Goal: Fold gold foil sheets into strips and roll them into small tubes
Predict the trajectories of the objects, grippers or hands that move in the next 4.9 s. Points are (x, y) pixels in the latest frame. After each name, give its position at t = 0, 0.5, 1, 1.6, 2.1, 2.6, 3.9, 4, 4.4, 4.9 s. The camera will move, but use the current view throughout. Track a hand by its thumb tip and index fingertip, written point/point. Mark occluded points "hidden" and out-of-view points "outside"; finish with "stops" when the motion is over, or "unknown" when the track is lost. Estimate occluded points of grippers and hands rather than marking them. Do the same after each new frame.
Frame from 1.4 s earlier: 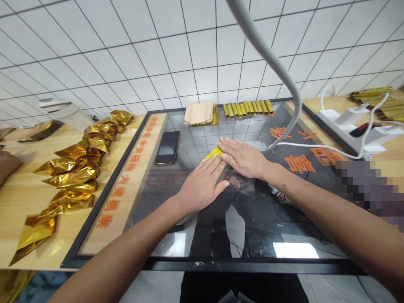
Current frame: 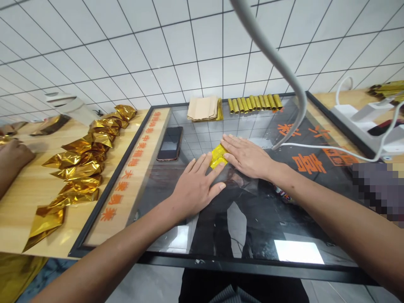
folded gold foil sheet: (217, 157) (217, 157) (218, 156) (222, 152) (227, 149) (225, 152) (227, 164) (227, 164) (227, 166) (228, 162)
left hand: (225, 185)/(223, 165) (217, 169)/(220, 153) (222, 166)/(228, 155) (224, 179)/(225, 161) (226, 180)/(226, 161) (216, 171)/(224, 163) (223, 173)/(231, 174) (224, 173)/(232, 172) (224, 174)/(232, 173) (220, 177)/(228, 178)
right hand: (225, 155)/(221, 142) (224, 155)/(220, 142) (225, 155)/(220, 142) (233, 147)/(228, 135) (218, 160)/(214, 147) (235, 140)/(229, 131) (228, 158)/(217, 153) (226, 163)/(214, 157) (223, 156)/(215, 149) (234, 153)/(231, 151)

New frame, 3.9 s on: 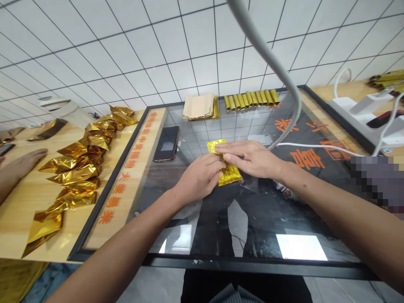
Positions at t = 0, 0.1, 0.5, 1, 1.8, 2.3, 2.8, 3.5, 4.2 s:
left hand: (220, 171)/(228, 172) (221, 172)/(230, 170) (221, 173)/(229, 172) (218, 176)/(225, 177) (220, 182)/(230, 174) (226, 180)/(226, 172) (236, 198)/(231, 170) (247, 210)/(240, 178) (246, 211)/(240, 179)
right hand: (224, 156)/(213, 151) (222, 162)/(210, 156) (220, 155)/(212, 148) (231, 151)/(229, 149) (218, 166)/(207, 150) (235, 138)/(231, 123) (233, 166)/(219, 149) (242, 173)/(223, 160) (235, 178)/(217, 161)

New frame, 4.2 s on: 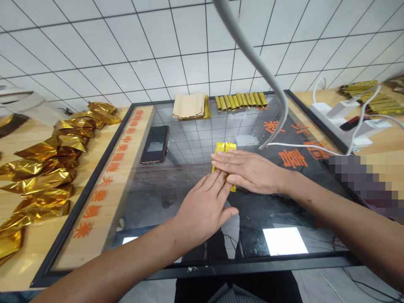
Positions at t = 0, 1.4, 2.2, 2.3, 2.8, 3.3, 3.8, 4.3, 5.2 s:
left hand: (239, 211)/(232, 179) (225, 216)/(225, 193) (237, 209)/(227, 182) (239, 210)/(228, 182) (239, 210)/(231, 183) stops
right hand: (228, 179)/(210, 162) (222, 165)/(209, 150) (224, 156)/(217, 141) (224, 153)/(220, 138) (228, 149)/(226, 129) (229, 155)/(232, 129) (232, 143)/(235, 124) (228, 150)/(231, 124) (229, 148)/(236, 124)

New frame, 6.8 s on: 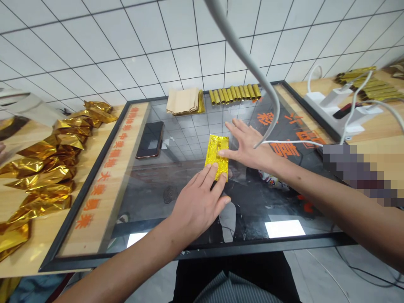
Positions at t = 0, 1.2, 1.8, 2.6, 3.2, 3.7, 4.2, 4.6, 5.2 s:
folded gold foil sheet: (217, 157) (217, 158) (217, 158) (216, 159) (217, 159) (220, 162) (215, 143) (211, 141) (215, 146)
left hand: (229, 199)/(224, 176) (230, 198)/(224, 176) (226, 200)/(226, 180) (230, 210)/(225, 185) (226, 209)/(227, 189) (221, 159)/(230, 155) (207, 155)/(206, 145) (217, 158)/(213, 149) (222, 178)/(220, 162)

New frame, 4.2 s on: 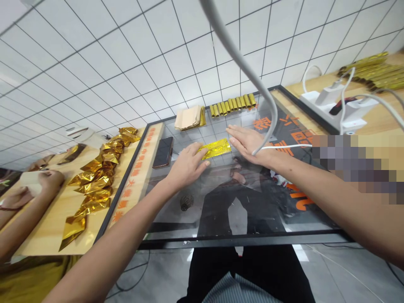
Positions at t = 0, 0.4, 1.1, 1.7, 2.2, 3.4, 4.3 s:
left hand: (207, 161)/(207, 152) (216, 163)/(214, 156) (220, 180)/(219, 166) (219, 180)/(220, 165) (219, 180)/(219, 166) (202, 170)/(213, 160) (202, 172)/(215, 168)
right hand: (231, 140)/(224, 129) (225, 152)/(215, 140) (221, 168)/(212, 155) (224, 161)/(213, 146) (223, 159)/(214, 149) (219, 178)/(211, 162) (220, 179)/(209, 169)

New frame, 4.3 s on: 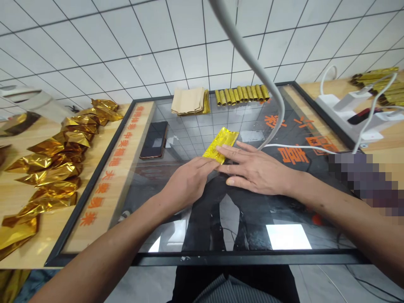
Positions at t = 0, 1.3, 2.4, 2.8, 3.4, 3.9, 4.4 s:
folded gold foil sheet: (220, 148) (219, 149) (222, 156) (220, 156) (224, 153) (226, 154) (220, 158)
left hand: (206, 171)/(221, 167) (210, 175)/(223, 171) (221, 164)/(213, 160) (225, 164)/(215, 158) (224, 166)/(216, 155) (228, 175)/(221, 153) (227, 178)/(219, 157)
right hand: (227, 181)/(214, 167) (240, 152)/(228, 138) (245, 143)/(237, 133) (231, 159)/(221, 144) (241, 145)/(231, 131) (218, 171)/(213, 150) (231, 154)/(226, 141)

